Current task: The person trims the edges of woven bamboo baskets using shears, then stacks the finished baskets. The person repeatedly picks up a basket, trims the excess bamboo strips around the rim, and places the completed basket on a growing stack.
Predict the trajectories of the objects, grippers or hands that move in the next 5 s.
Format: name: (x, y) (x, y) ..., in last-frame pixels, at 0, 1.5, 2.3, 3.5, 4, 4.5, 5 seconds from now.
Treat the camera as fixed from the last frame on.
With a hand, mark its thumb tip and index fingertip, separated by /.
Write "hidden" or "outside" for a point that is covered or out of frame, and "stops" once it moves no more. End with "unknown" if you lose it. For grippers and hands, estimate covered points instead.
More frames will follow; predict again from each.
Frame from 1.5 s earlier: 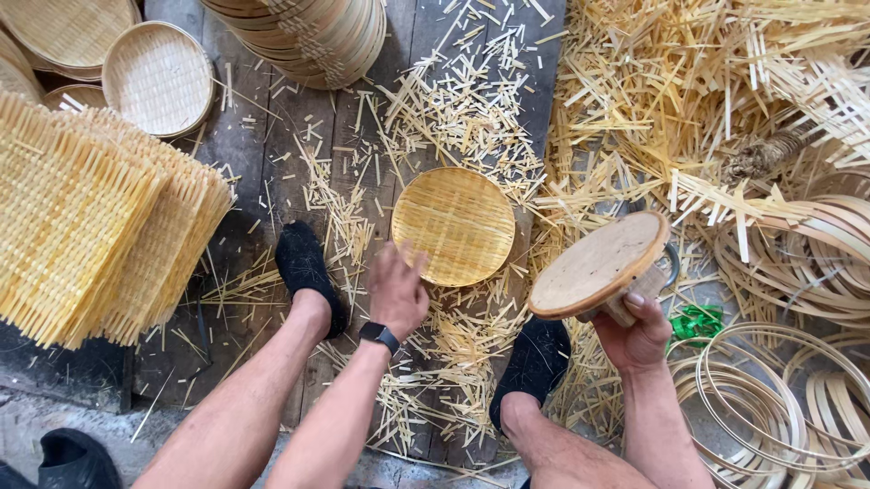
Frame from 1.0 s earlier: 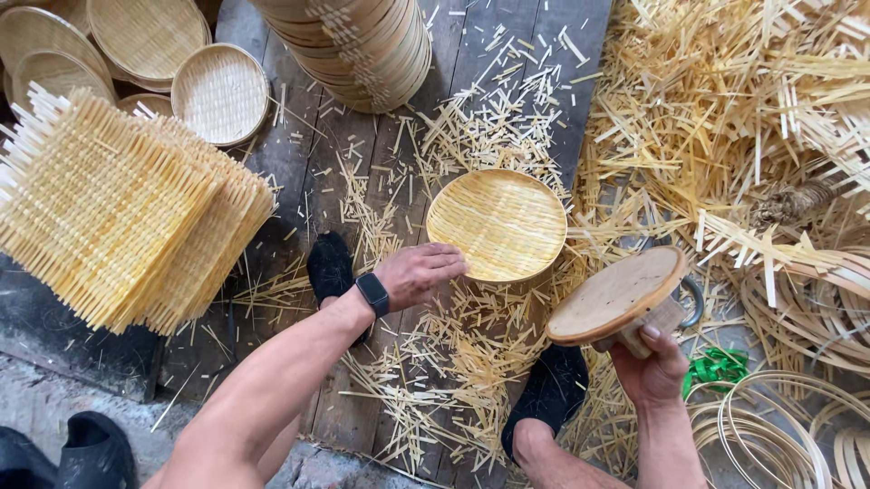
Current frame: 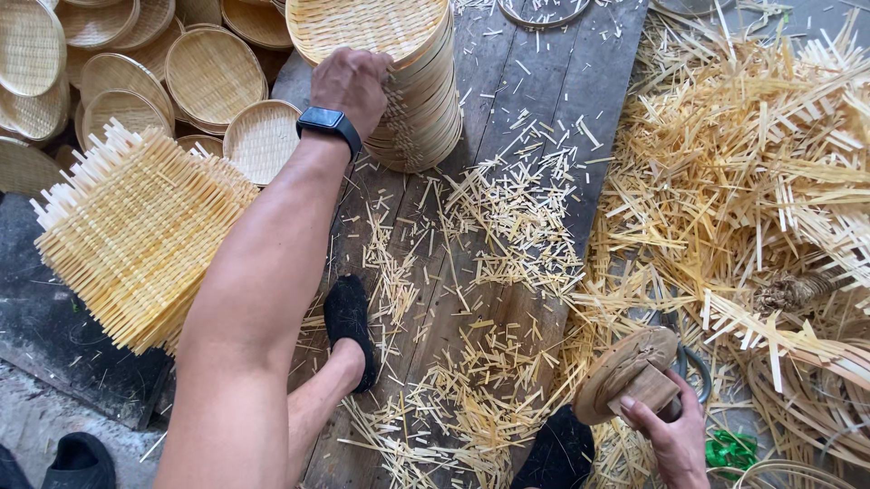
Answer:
round woven bamboo basket: (367, 19) (378, 43) hidden hidden hidden hidden hidden
round wooden mold with handle: (628, 376) (469, 367) (469, 367) (469, 367) hidden hidden hidden
woven bamboo mat: (140, 238) (140, 238) (209, 244) (455, 280) (509, 319) (487, 309) (519, 319)
left hand: (368, 67)/(390, 63) (202, 287)/(142, 232) (270, 321)/(217, 264) (394, 375)/(431, 341) (451, 308)/(442, 294) (436, 297)/(416, 267) (448, 279)/(436, 259)
right hand: (629, 403)/(668, 373) (574, 381)/(564, 378) (576, 379)/(567, 377) (627, 358)/(581, 347) (559, 351)/(567, 340) (706, 484)/(733, 481) outside

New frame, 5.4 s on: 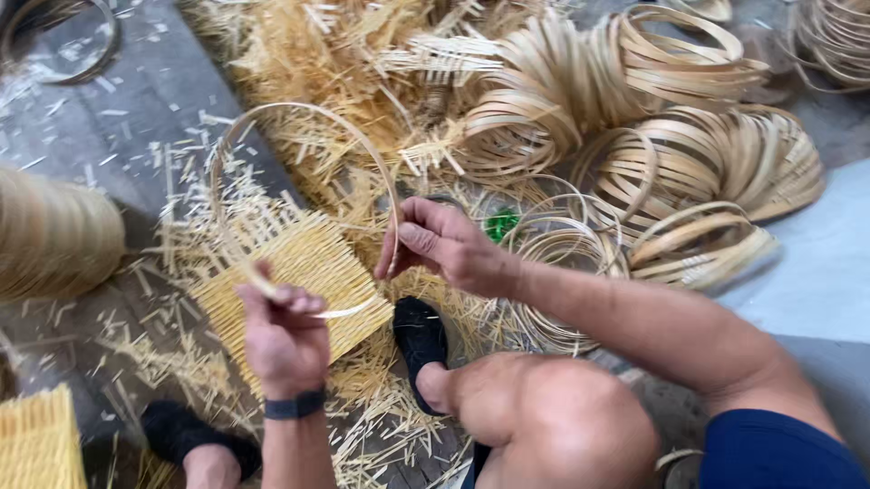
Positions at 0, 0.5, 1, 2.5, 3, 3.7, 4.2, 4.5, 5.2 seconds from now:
woven bamboo mat: (296, 288) (296, 288) (296, 288) (296, 288) (296, 288) (287, 258) (310, 288) (317, 295) (318, 297)
thin bamboo hoop: (304, 211) (277, 298) (256, 283) (299, 291) (303, 290) (282, 268) (296, 285) (303, 291) (302, 293)
left hand: (228, 288)/(261, 265) (153, 311)/(176, 329) (194, 327)/(209, 320) (262, 326)/(256, 330) (251, 295)/(229, 287) (248, 238)/(249, 234) (269, 241)/(276, 259) (277, 248)/(284, 261) (256, 263)/(269, 299)
right hand: (402, 230)/(388, 238) (292, 204)/(326, 237) (309, 235)/(309, 227) (345, 253)/(344, 242) (310, 328)/(279, 273) (294, 333)/(264, 311) (280, 238)/(281, 241) (287, 242)/(294, 245) (310, 231)/(334, 249)

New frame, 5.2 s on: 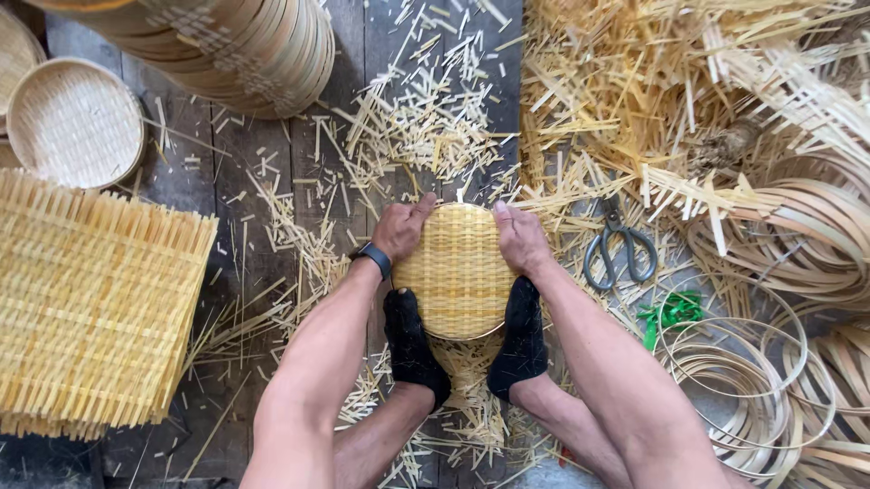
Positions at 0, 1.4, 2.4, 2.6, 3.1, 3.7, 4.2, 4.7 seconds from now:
round wooden mold with handle: hidden (456, 245) (453, 272) (452, 275) (453, 279) (460, 280) (459, 284) (457, 292)
woven bamboo mat: (459, 269) (451, 244) (453, 271) (451, 274) (452, 278) (458, 278) (456, 282) (455, 287)
metal shears: (617, 244) (597, 339) (530, 245) (539, 250) (537, 246) (528, 244) stops
left hand: (429, 194)/(413, 232) (479, 281)/(422, 215) (488, 300)/(438, 238) (478, 307)/(446, 238) (462, 323)/(469, 250) (493, 296)/(438, 246) (481, 320)/(458, 252) (482, 325)/(460, 248)
right hand: (501, 202)/(504, 231) (575, 351)/(589, 361) (540, 257)/(568, 247) (554, 250)/(575, 246) (563, 254)/(577, 246) (549, 263)/(571, 247) (551, 252)/(571, 247) (562, 253)/(566, 245)

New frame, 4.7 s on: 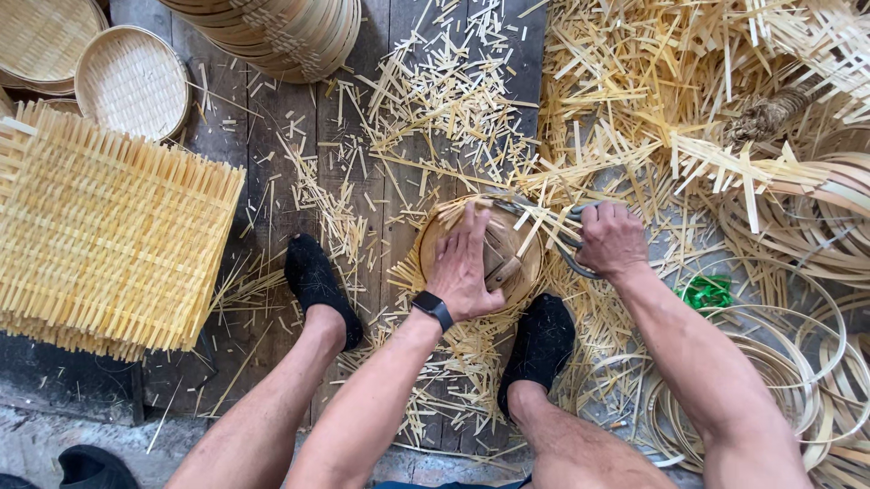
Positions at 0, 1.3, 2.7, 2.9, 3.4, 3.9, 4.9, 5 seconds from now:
round wooden mold with handle: (480, 254) (480, 257) (476, 256) (475, 258) (473, 260) (473, 259) (479, 272) (479, 272)
woven bamboo mat: (478, 254) (478, 257) (476, 256) (475, 258) (473, 260) (473, 259) (478, 272) (478, 272)
metal shears: (557, 227) (565, 236) (560, 232) (559, 233) (560, 232) (557, 230) (616, 183) (638, 193)
left hand: (504, 290)/(485, 209) (514, 291)/(466, 215) (524, 262)/(464, 218) (518, 267)/(469, 218) (504, 292)/(491, 228) (493, 302)/(506, 249) (498, 272)/(468, 212) (469, 216)/(448, 198)
right hand: (589, 228)/(594, 220) (569, 256)/(592, 244) (570, 247)/(598, 225) (587, 241)/(597, 232) (582, 240)/(594, 228) (578, 237)/(597, 220) (603, 220)/(631, 211) (614, 231)/(659, 214)

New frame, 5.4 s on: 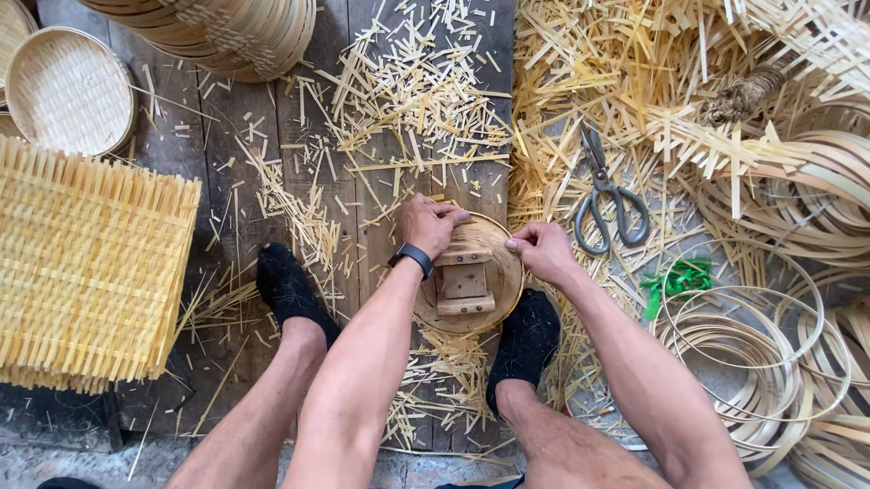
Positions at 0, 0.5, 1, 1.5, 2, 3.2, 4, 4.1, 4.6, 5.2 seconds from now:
round wooden mold with handle: (465, 274) (461, 271) (451, 246) (441, 239) (484, 264) (586, 236) (559, 236) (521, 241) (459, 234) (452, 226)
woven bamboo mat: (465, 274) (461, 271) (451, 246) (444, 228) (432, 238) outside outside outside hidden hidden
woven bamboo mat: (84, 261) (84, 261) (84, 261) (84, 261) (84, 261) (84, 261) (84, 261) (84, 261) (84, 261) (60, 255)
left hand: (469, 214)/(454, 210) (410, 265)/(402, 260) (430, 293)/(436, 291) (410, 281)/(396, 257) (377, 232)/(402, 231) outside (350, 131)/(304, 69) (434, 202)/(412, 185) (191, 249)/(138, 230) (172, 301)/(69, 257)
right hand: (507, 242)/(511, 244) (512, 268)/(514, 268) (502, 277)/(496, 281) (497, 264)/(509, 236) (505, 275)/(506, 249) (571, 246)/(630, 219) (579, 246)/(572, 221) (538, 267)/(557, 216) (525, 243)/(516, 246) (532, 250)/(521, 250)

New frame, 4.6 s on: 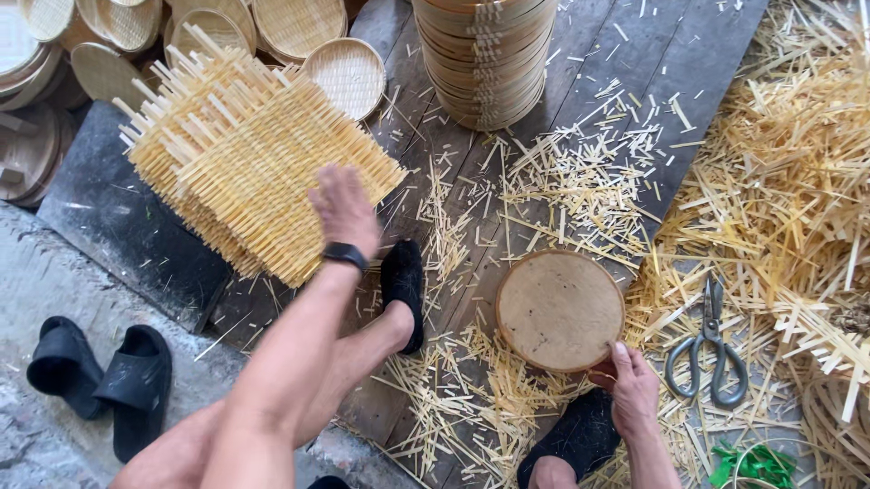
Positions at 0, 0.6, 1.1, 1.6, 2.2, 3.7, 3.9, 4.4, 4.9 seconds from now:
woven bamboo mat: (292, 181) (291, 170) (267, 133) (561, 303) (548, 297) (557, 298) stops
thin bamboo hoop: outside outside outside outside outside (578, 274) (559, 283) (552, 298) (552, 295)
left hand: (373, 211)/(349, 180) (331, 239)/(297, 174) (281, 154)/(295, 125) (519, 357)/(547, 340) (498, 278)/(492, 264) (501, 229)/(510, 248) (507, 250)/(506, 244) (505, 275)/(498, 268) (505, 273)/(497, 266)
right hand: (618, 347)/(604, 347) (618, 357)/(605, 354) (631, 354)/(619, 350) (615, 332)/(618, 325) (665, 371)/(679, 366) (666, 300)/(665, 289) (627, 307)/(635, 300) (615, 319)/(623, 314) (615, 319)/(622, 314)

